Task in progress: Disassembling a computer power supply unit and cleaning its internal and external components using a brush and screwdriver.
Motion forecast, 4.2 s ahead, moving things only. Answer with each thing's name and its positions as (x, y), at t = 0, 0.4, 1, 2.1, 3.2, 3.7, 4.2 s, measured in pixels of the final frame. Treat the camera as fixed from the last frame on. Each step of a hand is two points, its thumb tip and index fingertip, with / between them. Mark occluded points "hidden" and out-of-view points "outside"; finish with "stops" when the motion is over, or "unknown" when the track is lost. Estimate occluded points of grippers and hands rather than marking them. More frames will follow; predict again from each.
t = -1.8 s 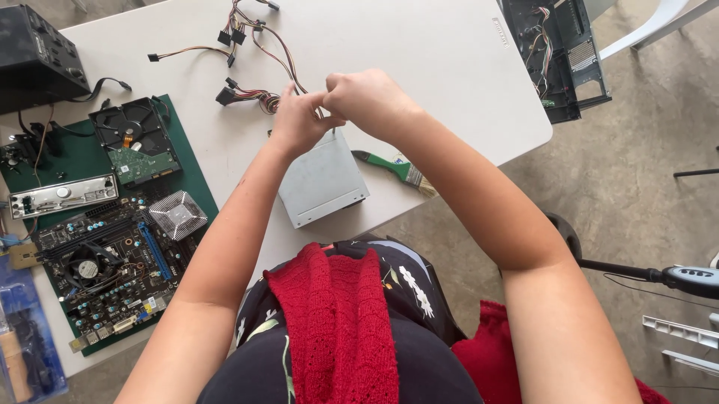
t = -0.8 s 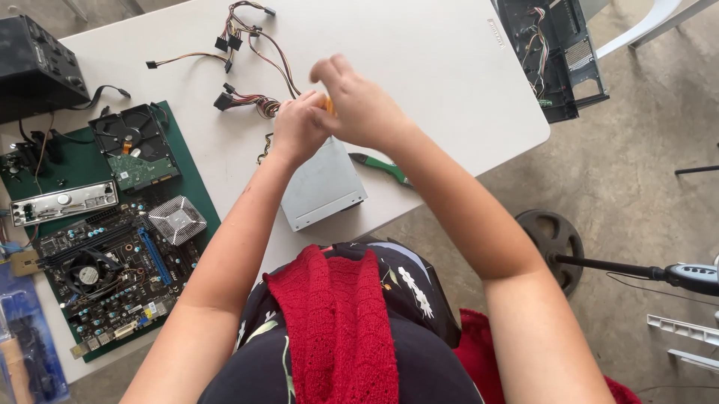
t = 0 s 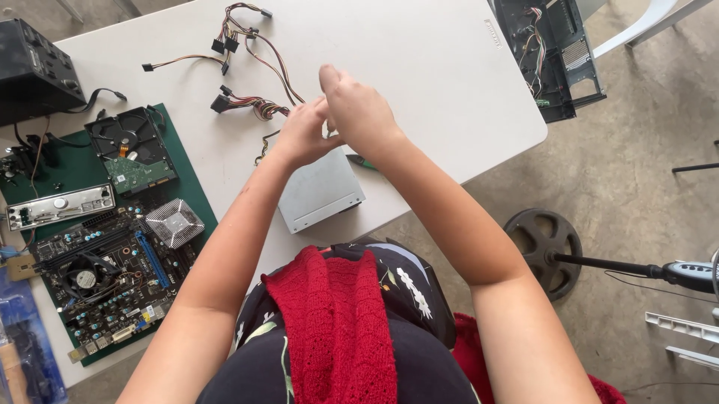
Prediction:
yellow-handled screwdriver: (329, 121) (331, 107) (370, 114) (381, 190) (367, 212) (357, 203) (355, 194)
left hand: (346, 132)/(338, 119) (332, 125)/(333, 116) (308, 131)/(321, 136) (320, 134)/(323, 137) (268, 153)/(266, 151) (53, 201)/(44, 200) outside
right hand: (327, 107)/(331, 92) (322, 107)/(317, 71) (384, 89)/(380, 72) (392, 181)/(387, 164) (357, 215)/(355, 214) (373, 206)/(371, 205) (365, 200)/(358, 187)

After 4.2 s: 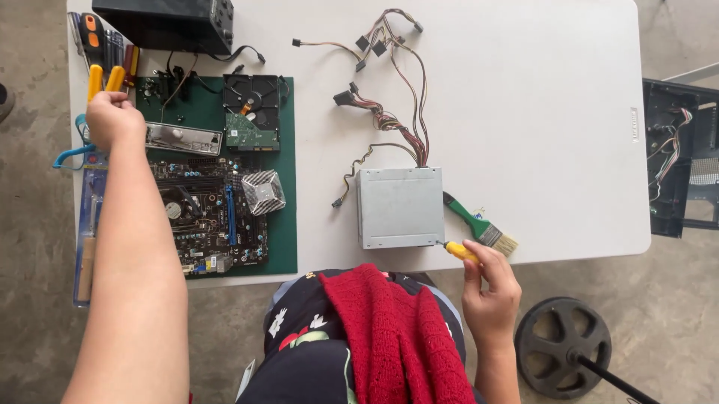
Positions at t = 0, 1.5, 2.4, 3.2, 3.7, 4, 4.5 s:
yellow-handled screwdriver: (460, 250) (465, 248) (468, 248) (475, 237) (479, 230) (485, 241) (481, 246)
grey power supply unit with cables: (401, 208) (396, 203) (393, 203) (385, 209) (404, 189) stops
left hand: (124, 101)/(126, 97) (433, 246)/(444, 235) (461, 253)/(469, 237) (377, 264)/(392, 208) (378, 237)/(411, 188) stops
right hand: (468, 260)/(466, 245) (478, 257)/(483, 243) (477, 255)/(473, 242) (487, 254)/(463, 258) (472, 228)/(457, 229) (475, 239)/(483, 233) (474, 247)/(464, 247)

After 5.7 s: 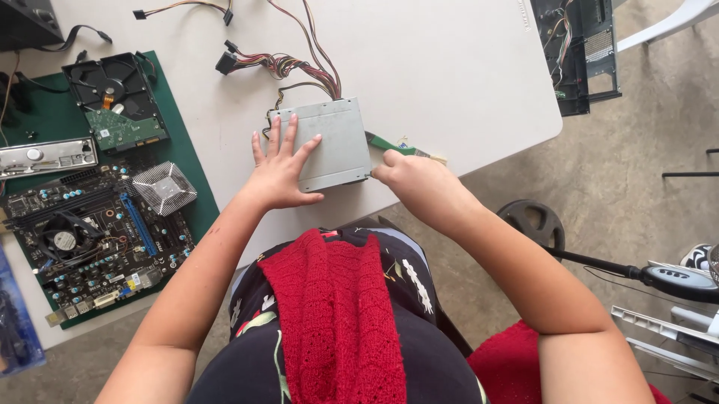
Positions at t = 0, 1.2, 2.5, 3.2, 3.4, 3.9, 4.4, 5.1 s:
yellow-handled screwdriver: (374, 174) (372, 175) hidden hidden hidden (385, 172) (386, 169) (387, 166)
left hand: (320, 198)/(322, 140) (354, 186)/(373, 143) (386, 183)/(386, 173) (390, 182)/(388, 166) (379, 177)/(387, 173) (386, 174)/(378, 170) (386, 185)/(383, 175) (392, 189)/(397, 164)
right hand: (408, 181)/(393, 182) (407, 171)/(404, 179) (377, 182)/(386, 165) (392, 175)/(393, 170) (393, 181)/(389, 175) (392, 182)/(407, 175) (412, 187)/(400, 190) (415, 180)/(396, 175)

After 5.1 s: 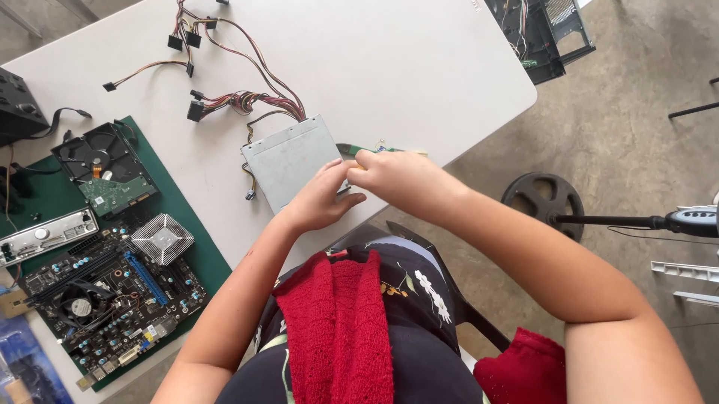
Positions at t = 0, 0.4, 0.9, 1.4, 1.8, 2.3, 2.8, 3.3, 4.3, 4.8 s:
yellow-handled screwdriver: (354, 172) (344, 178) (351, 179) (347, 176) (339, 180) (333, 177) (350, 181) (401, 175) (408, 178) (400, 175)
left hand: (366, 193)/(365, 168) (357, 186)/(338, 172) (355, 189)/(349, 176) (352, 191)/(362, 176) (356, 190)/(343, 174) (357, 181)/(346, 176) (349, 196)/(349, 172) (341, 184)/(343, 183) (340, 188)/(342, 192) (322, 179)/(315, 182)
right hand: (382, 179)/(362, 179) (346, 201)/(333, 166) (352, 189)/(346, 177) (346, 183)/(327, 167) (338, 190)/(342, 172) (333, 187)/(331, 165) (340, 190)/(337, 167) (399, 174)/(401, 152) (400, 179)/(404, 161) (392, 180)/(394, 162)

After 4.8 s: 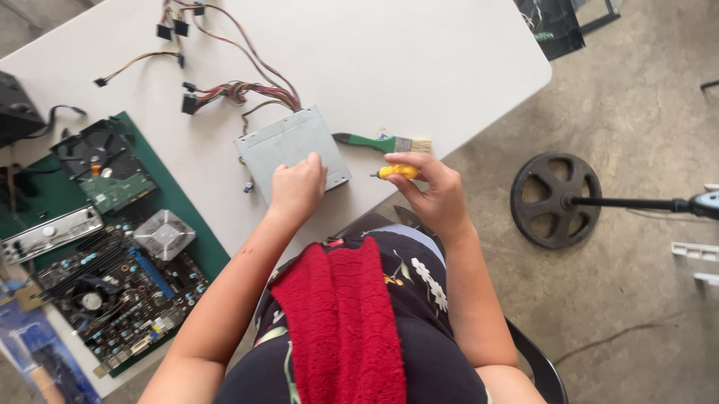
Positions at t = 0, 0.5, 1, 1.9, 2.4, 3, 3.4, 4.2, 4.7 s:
yellow-handled screwdriver: (395, 173) (323, 200) (304, 206) (304, 202) (285, 203) (254, 213) (258, 221) (257, 217) (256, 214)
left hand: (322, 172)/(315, 176) (71, 211)/(71, 217) (36, 207)/(32, 200) (281, 206)/(288, 203) (274, 209)/(277, 208) (264, 221)/(265, 211) (269, 223)/(273, 217) (263, 218)/(263, 206) (272, 221)/(268, 206)
right hand: (388, 178)/(389, 159) (325, 202)/(316, 185) (304, 207)/(297, 196) (287, 208)/(295, 200) (271, 209)/(274, 201) (247, 228)/(240, 224) (234, 237)/(244, 218) (264, 221)/(236, 226) (253, 222)/(235, 215)

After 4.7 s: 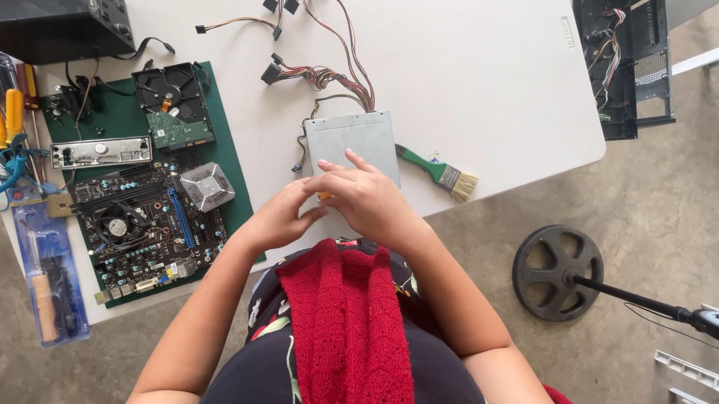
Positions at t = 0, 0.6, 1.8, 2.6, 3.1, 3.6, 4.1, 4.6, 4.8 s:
yellow-handled screwdriver: (324, 195) (322, 199) (324, 202) (363, 176) (402, 162) (441, 160) (401, 120) (418, 146) (418, 146)
left hand: (331, 207)/(332, 191) (325, 204)/(331, 193) (325, 202)/(322, 187) (317, 194)/(318, 197) (323, 198)/(323, 196) (318, 199)/(320, 202) (317, 195)/(320, 202) (319, 200)/(322, 195) (320, 195)/(322, 196)
right hand: (321, 202)/(309, 191) (335, 191)/(305, 195) (328, 204)/(297, 181) (367, 164)/(359, 154) (414, 146)/(410, 138) (463, 172)/(454, 175) (413, 134)/(421, 128) (371, 119)/(372, 108) (371, 120)/(371, 106)

